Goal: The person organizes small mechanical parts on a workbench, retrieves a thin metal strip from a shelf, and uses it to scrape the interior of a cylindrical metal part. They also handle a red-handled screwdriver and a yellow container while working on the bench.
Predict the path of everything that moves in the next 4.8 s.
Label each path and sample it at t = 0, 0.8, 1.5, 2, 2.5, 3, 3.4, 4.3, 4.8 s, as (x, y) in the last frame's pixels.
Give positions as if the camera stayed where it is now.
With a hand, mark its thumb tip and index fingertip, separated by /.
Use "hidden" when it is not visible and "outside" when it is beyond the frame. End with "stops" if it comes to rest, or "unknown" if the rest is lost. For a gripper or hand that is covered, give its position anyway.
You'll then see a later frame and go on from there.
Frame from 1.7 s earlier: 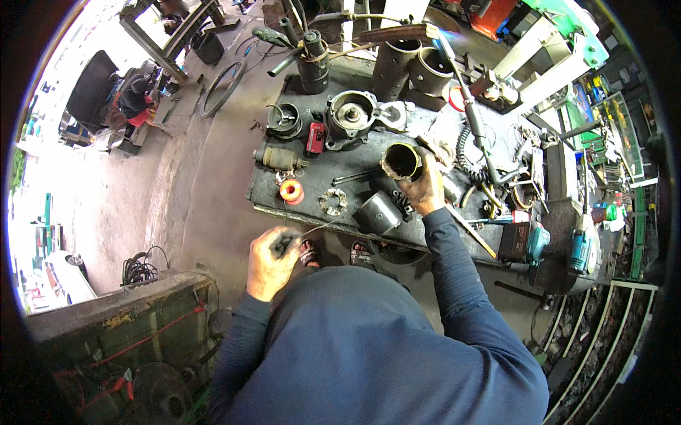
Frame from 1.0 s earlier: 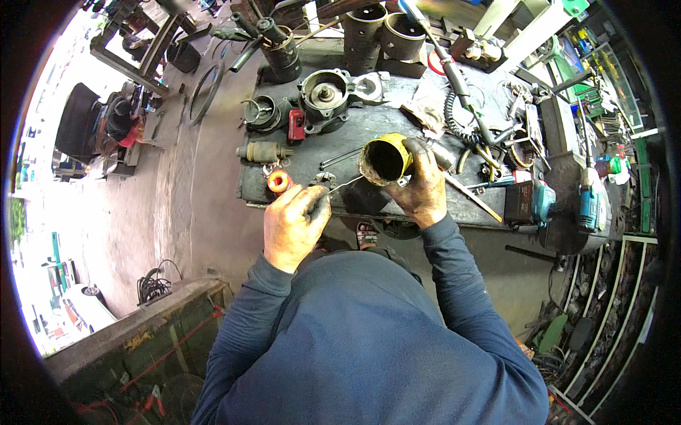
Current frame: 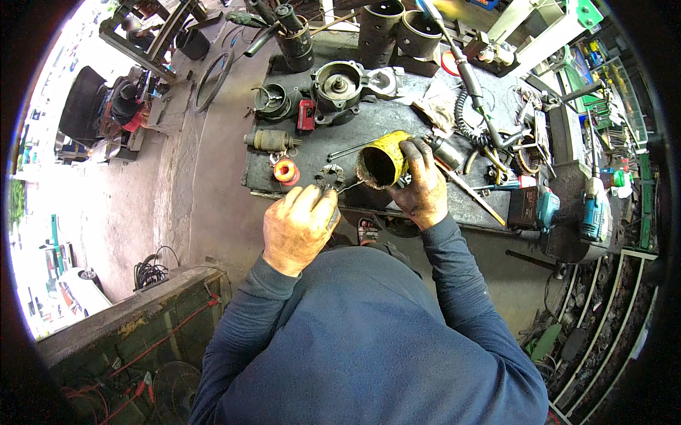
yellow can: (384, 160) (377, 160) (377, 162) (395, 150) (392, 106) (387, 101) stops
piece of solder wire: (349, 187) (357, 193) (359, 197) (344, 190) (288, 206) (296, 198) (315, 199) (293, 195) (312, 193)
long soldering iron with black handle: (458, 57) (458, 57) (458, 57) (458, 57) (458, 57) (458, 57) (458, 57) (453, 46) (446, 45)
left hand: (333, 215)/(333, 193) (340, 220)/(340, 201) (347, 224)/(347, 208) (325, 218)/(320, 202) (274, 227)/(270, 218) (283, 218)/(279, 209) (303, 218)/(298, 210) (280, 211)/(276, 204) (301, 210)/(297, 202)
right hand: (387, 180)/(402, 144) (383, 181)/(396, 143) (384, 180)/(396, 143) (396, 168)/(412, 135) (385, 120)/(401, 98) (478, 107)/(491, 97) (406, 100)/(413, 73) (462, 88)/(488, 77) (450, 73)/(458, 78)

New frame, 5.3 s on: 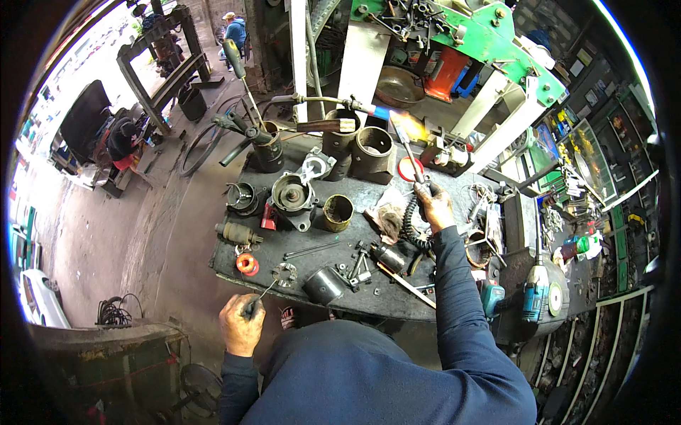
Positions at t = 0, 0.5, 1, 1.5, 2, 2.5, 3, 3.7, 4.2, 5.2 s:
piece of solder wire: (268, 288) (264, 274) (302, 225) (314, 229) (315, 228) (318, 227) (318, 230) (317, 237) (318, 235) (225, 291)
long soldering iron with black handle: (412, 159) (410, 182) (370, 258) (372, 261) (370, 261) (369, 262) (366, 264) (362, 267) (364, 265) (392, 158)
left hand: (258, 304)/(254, 298) (256, 283)/(252, 279) (282, 238)/(278, 232) (295, 241)/(291, 231) (297, 240)/(292, 232) (301, 239)/(296, 229) (306, 241)/(301, 230) (304, 249)/(300, 238) (304, 245)/(299, 238) (215, 306)/(218, 300)
right hand: (414, 187)/(416, 185) (417, 219)/(420, 218) (380, 292)/(385, 286) (380, 298)/(384, 289) (378, 297)/(391, 299) (376, 299)/(388, 301) (375, 302)/(381, 302) (375, 310)/(374, 303) (375, 307)/(375, 297) (390, 175)/(384, 184)

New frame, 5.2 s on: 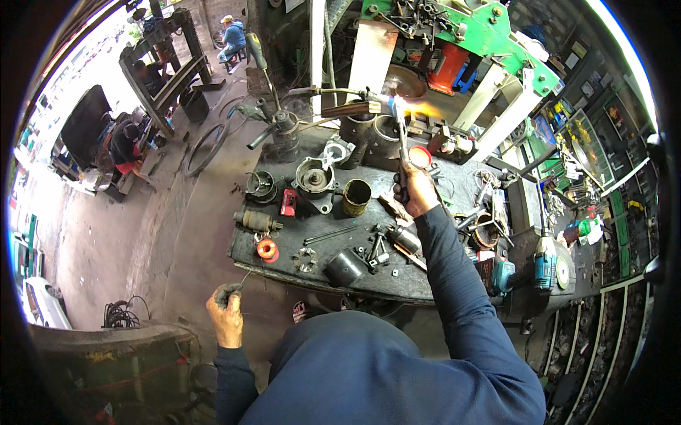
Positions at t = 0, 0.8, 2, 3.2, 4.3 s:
piece of solder wire: (246, 277) (260, 271) (321, 237) (313, 241) (313, 241)
thin orange metal strip: (411, 257) (417, 257) (371, 298) (357, 290) (357, 289)
left hand: (235, 293)/(238, 287) (257, 291)/(260, 281) (336, 288)/(322, 244) (342, 289)/(320, 250) (344, 288)/(320, 249)
right hand: (404, 160)/(399, 168) (433, 264)/(436, 262) (382, 309)/(375, 296) (374, 303)/(363, 295) (377, 302)/(366, 295)

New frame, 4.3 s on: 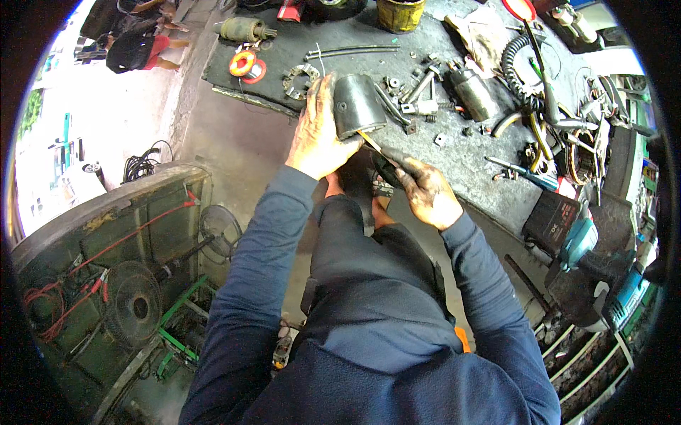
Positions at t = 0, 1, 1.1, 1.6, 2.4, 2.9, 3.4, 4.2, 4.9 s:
right hand: (401, 175)/(390, 158) (393, 193)/(378, 152) (389, 197)/(378, 155) (400, 185)/(377, 147) (401, 186)/(379, 155) (403, 183)/(381, 154) (402, 181)/(383, 154) (403, 187)/(384, 151) (406, 182)/(383, 147)

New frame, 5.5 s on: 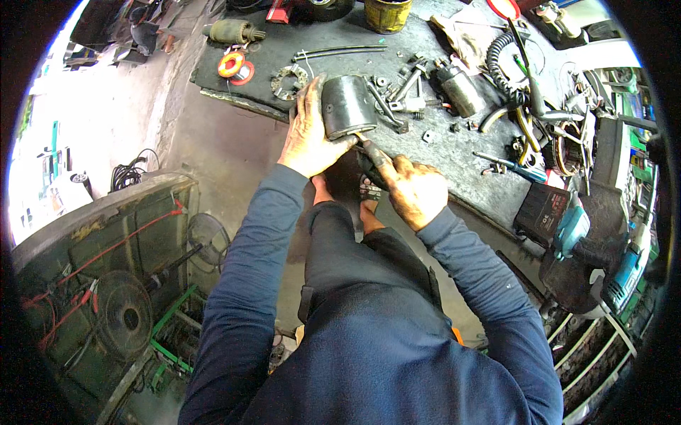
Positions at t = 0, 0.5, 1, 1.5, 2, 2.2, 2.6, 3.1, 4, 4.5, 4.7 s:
black cylindrical motor casing: (348, 106) (352, 106) (360, 109) stops
right hand: (393, 193)/(375, 150) (405, 188)/(381, 154) (406, 188)/(383, 149) (409, 193)/(386, 156) (401, 193)/(385, 150) (408, 190)/(386, 151) (403, 204)/(393, 156) (408, 183)/(385, 153) (413, 180)/(396, 159) (408, 186)/(385, 152) (404, 188)/(382, 152)

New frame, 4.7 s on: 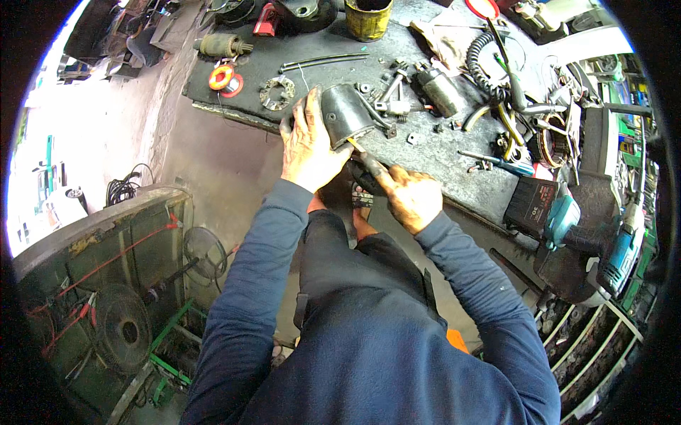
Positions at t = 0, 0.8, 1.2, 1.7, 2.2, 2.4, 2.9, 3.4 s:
right hand: (391, 189)/(367, 156) (393, 189)/(368, 156) (388, 199)/(371, 160) (388, 190)/(365, 153) (384, 201)/(370, 158) (387, 199)/(377, 160) (390, 192)/(377, 159) (383, 197)/(370, 159)

